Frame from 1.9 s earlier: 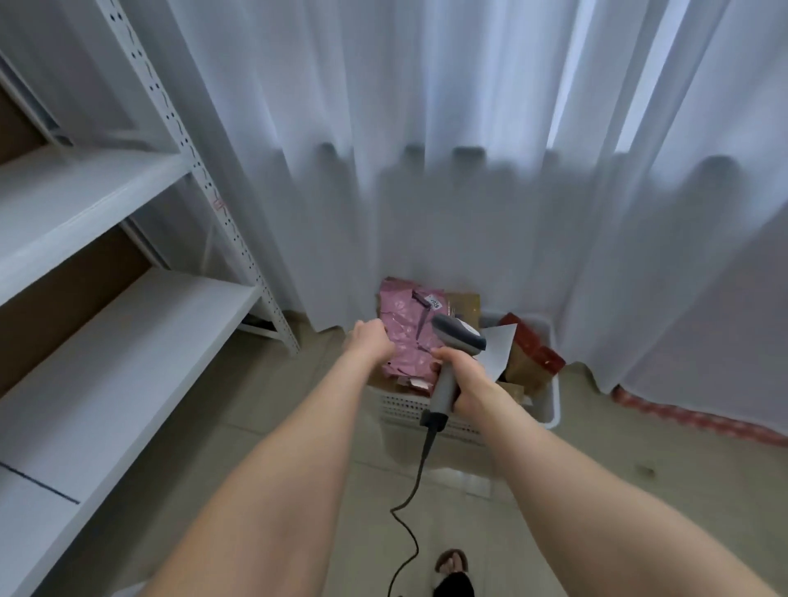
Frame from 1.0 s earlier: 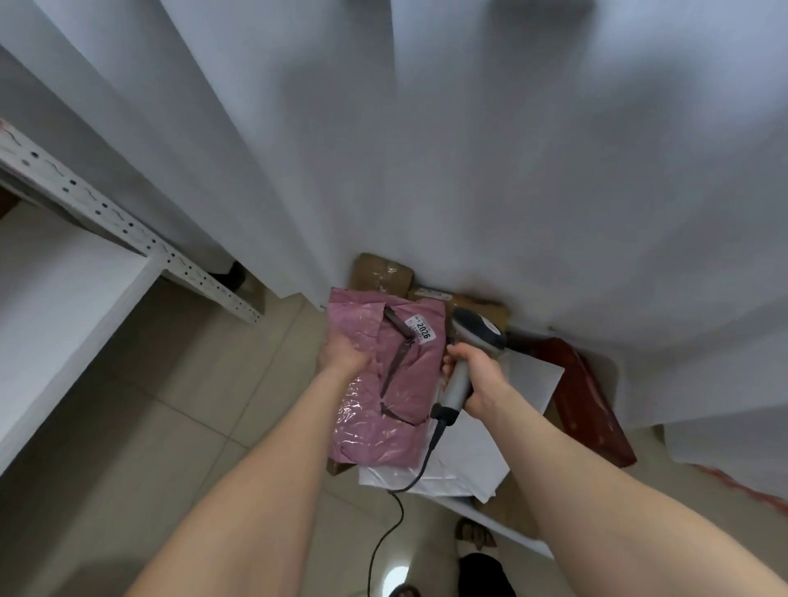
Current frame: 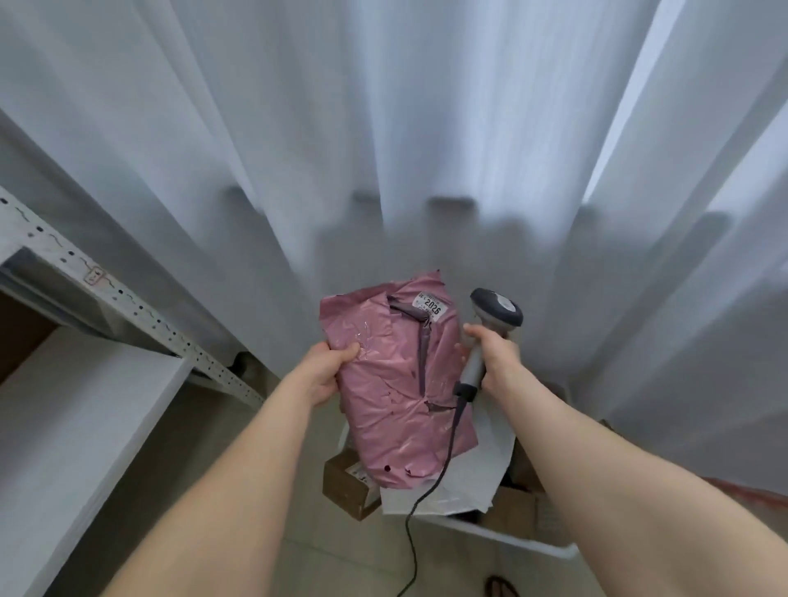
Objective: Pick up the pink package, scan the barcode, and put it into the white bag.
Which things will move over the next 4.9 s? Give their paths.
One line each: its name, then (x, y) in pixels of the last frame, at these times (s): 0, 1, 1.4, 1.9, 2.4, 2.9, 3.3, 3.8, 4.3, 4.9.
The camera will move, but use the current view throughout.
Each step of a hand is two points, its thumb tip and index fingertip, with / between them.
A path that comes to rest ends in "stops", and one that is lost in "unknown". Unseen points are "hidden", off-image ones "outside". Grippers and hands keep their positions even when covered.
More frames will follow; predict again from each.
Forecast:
pink plastic package: (396, 382) (457, 463) (441, 475) (431, 446) (389, 432) (369, 424) (377, 424) (379, 421) (372, 419) (335, 446)
corded barcode scanner: (483, 342) (512, 339) (502, 354) (500, 350) (486, 399) (480, 410) (483, 412) (482, 410) (474, 404) (439, 432)
left hand: (362, 349)/(361, 343) (406, 281)/(406, 329) (392, 341)/(388, 345) (380, 354)/(374, 354) (342, 342)/(344, 364) (335, 336)/(330, 350) (337, 334)/(326, 350) (339, 334)/(323, 348) (329, 332)/(318, 347) (285, 365)/(291, 373)
right hand: (459, 331)/(471, 332) (460, 341)/(484, 330) (448, 354)/(475, 349) (459, 344)/(476, 336) (442, 395)/(445, 392) (438, 405)/(439, 404) (439, 403)/(439, 403) (437, 400)/(437, 401) (432, 396)/(431, 394) (402, 416)/(408, 422)

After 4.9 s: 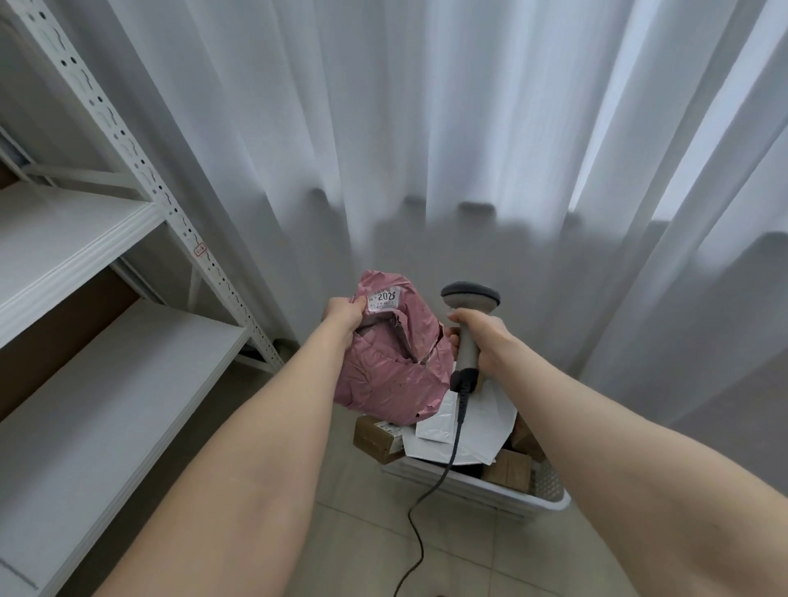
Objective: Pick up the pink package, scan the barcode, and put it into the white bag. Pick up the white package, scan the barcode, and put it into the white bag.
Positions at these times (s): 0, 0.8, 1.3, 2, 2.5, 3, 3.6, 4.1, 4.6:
pink plastic package: (394, 353) (328, 569) outside outside outside outside outside outside hidden
corded barcode scanner: (469, 332) (407, 503) outside outside outside outside outside outside outside
left hand: (364, 297)/(364, 308) outside outside outside outside outside outside outside outside
right hand: (446, 323)/(450, 325) (368, 501)/(389, 505) outside outside outside outside outside outside outside

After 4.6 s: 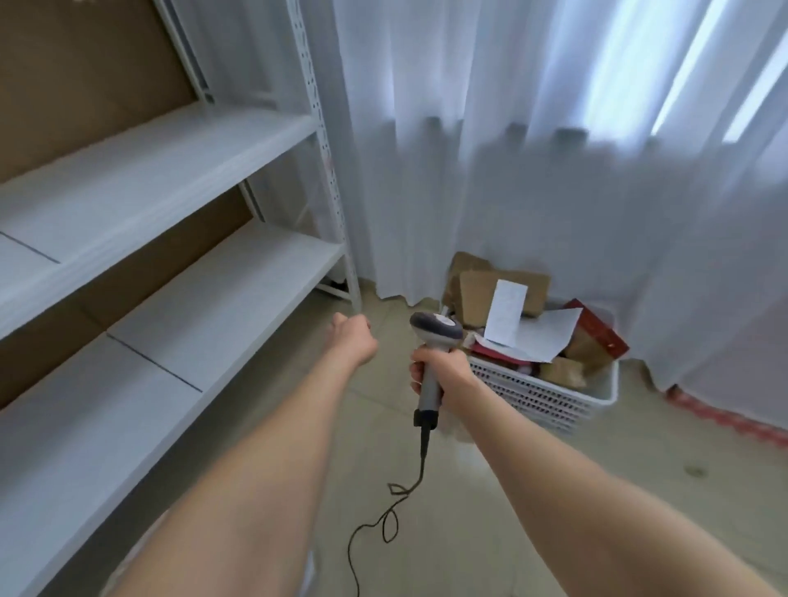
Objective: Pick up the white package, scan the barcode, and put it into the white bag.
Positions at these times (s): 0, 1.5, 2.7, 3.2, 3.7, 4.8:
corded barcode scanner: (433, 363) (530, 293) (617, 213) (636, 207) (629, 201) (630, 180)
small white mailer package: (505, 313) (502, 315) (580, 218) (572, 204) (556, 205) (557, 196)
left hand: (364, 338)/(365, 323) (500, 292)/(489, 289) (576, 212)/(571, 214) (563, 211)/(560, 210) (545, 214)/(545, 212) (536, 210)/(546, 199)
right hand: (410, 361)/(415, 361) (521, 286)/(522, 292) (603, 220)/(602, 216) (619, 199)/(617, 201) (610, 193)/(611, 195) (610, 176)/(612, 176)

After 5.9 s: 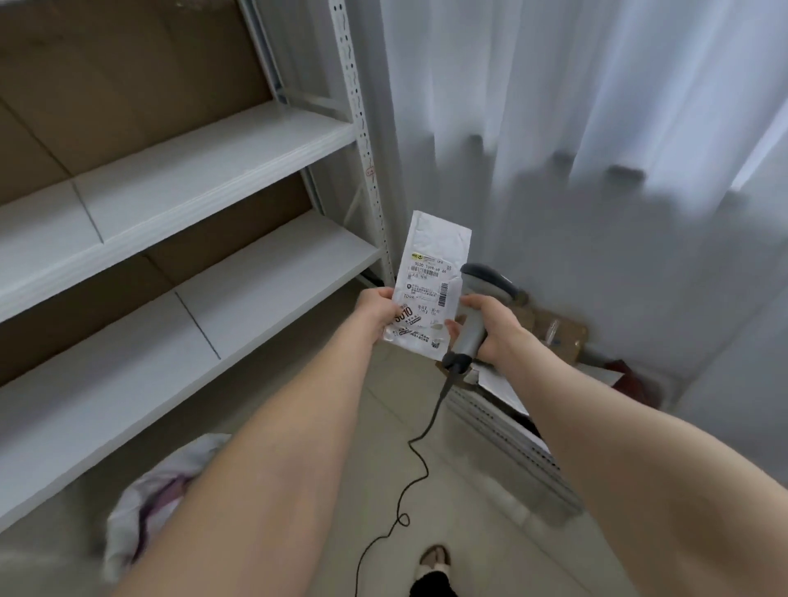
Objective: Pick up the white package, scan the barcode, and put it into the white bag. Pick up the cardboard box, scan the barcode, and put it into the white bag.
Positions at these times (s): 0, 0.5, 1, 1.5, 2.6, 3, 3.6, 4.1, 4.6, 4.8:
corded barcode scanner: (475, 318) (265, 381) (133, 449) (208, 479) (228, 459) (252, 424) (473, 399) (566, 330) (558, 298) (550, 310)
small white mailer package: (428, 284) (210, 365) (77, 453) (189, 473) (177, 464) hidden hidden hidden hidden hidden
left hand: (397, 314)/(406, 299) (181, 419)/(190, 391) (33, 491)/(63, 468) (162, 514)/(175, 496) (188, 465)/(197, 455) (215, 400)/(231, 390) (428, 354)/(436, 341) (506, 313)/(507, 302) (505, 292)/(495, 286) (502, 301)/(483, 298)
right hand: (453, 303)/(455, 303) (238, 381)/(248, 378) (114, 449)/(117, 450) (196, 477)/(197, 478) (218, 454)/(216, 454) (242, 413)/(243, 413) (459, 378)/(457, 380) (554, 310)/(551, 314) (547, 286)/(547, 294) (539, 299)/(544, 309)

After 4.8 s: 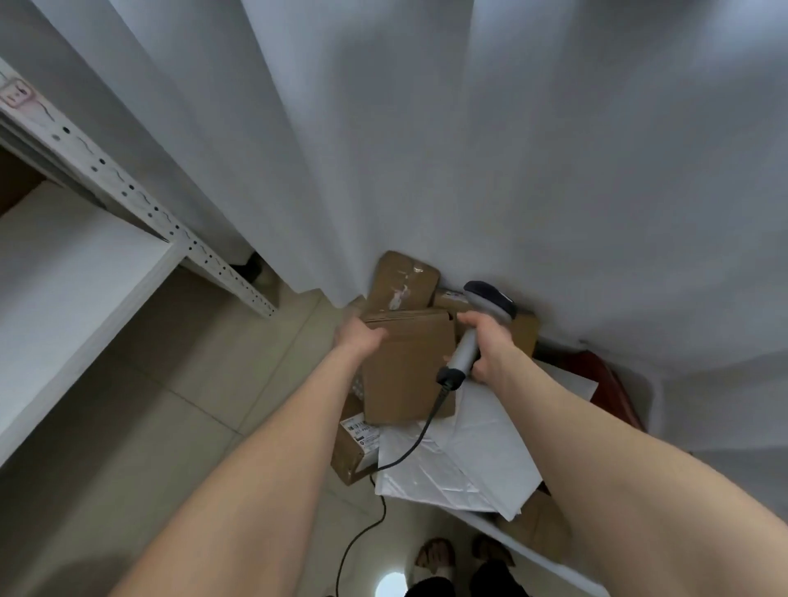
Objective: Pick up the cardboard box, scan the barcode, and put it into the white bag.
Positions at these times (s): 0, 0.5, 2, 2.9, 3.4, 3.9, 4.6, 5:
corded barcode scanner: (473, 332) (466, 326) outside hidden hidden hidden hidden hidden
flat cardboard box with label: (409, 366) (412, 359) (599, 466) (509, 511) (477, 495) (332, 577) hidden hidden
left hand: (385, 330)/(354, 320) (386, 304)/(365, 325) outside outside outside/(289, 572) unknown
right hand: (450, 318)/(463, 326) (445, 317)/(451, 320) outside unknown

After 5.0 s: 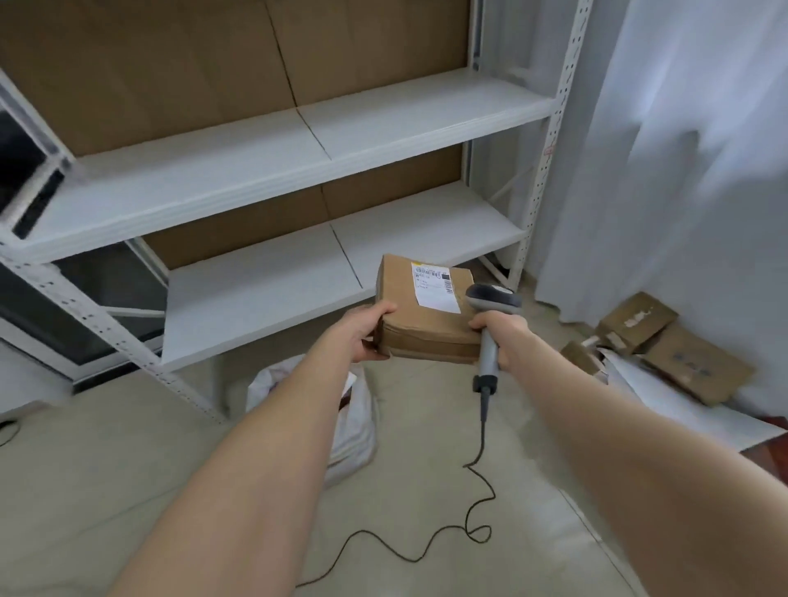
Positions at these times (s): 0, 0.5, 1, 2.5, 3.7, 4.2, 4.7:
corded barcode scanner: (490, 332) (315, 354) (316, 372) (297, 392) (588, 359) (778, 367) outside
flat cardboard box with label: (427, 309) (262, 342) (278, 372) (264, 396) hidden hidden hidden
left hand: (400, 308)/(393, 317) (235, 348)/(235, 352) (258, 380)/(261, 383) (252, 392)/(243, 387) (554, 312)/(553, 295) (710, 327)/(705, 313) (723, 321)/(712, 312)
right hand: (464, 325)/(483, 323) (298, 353)/(308, 350) (304, 374)/(309, 372) (291, 401)/(292, 397) (574, 345)/(577, 347) (768, 345)/(767, 348) (782, 336)/(784, 338)

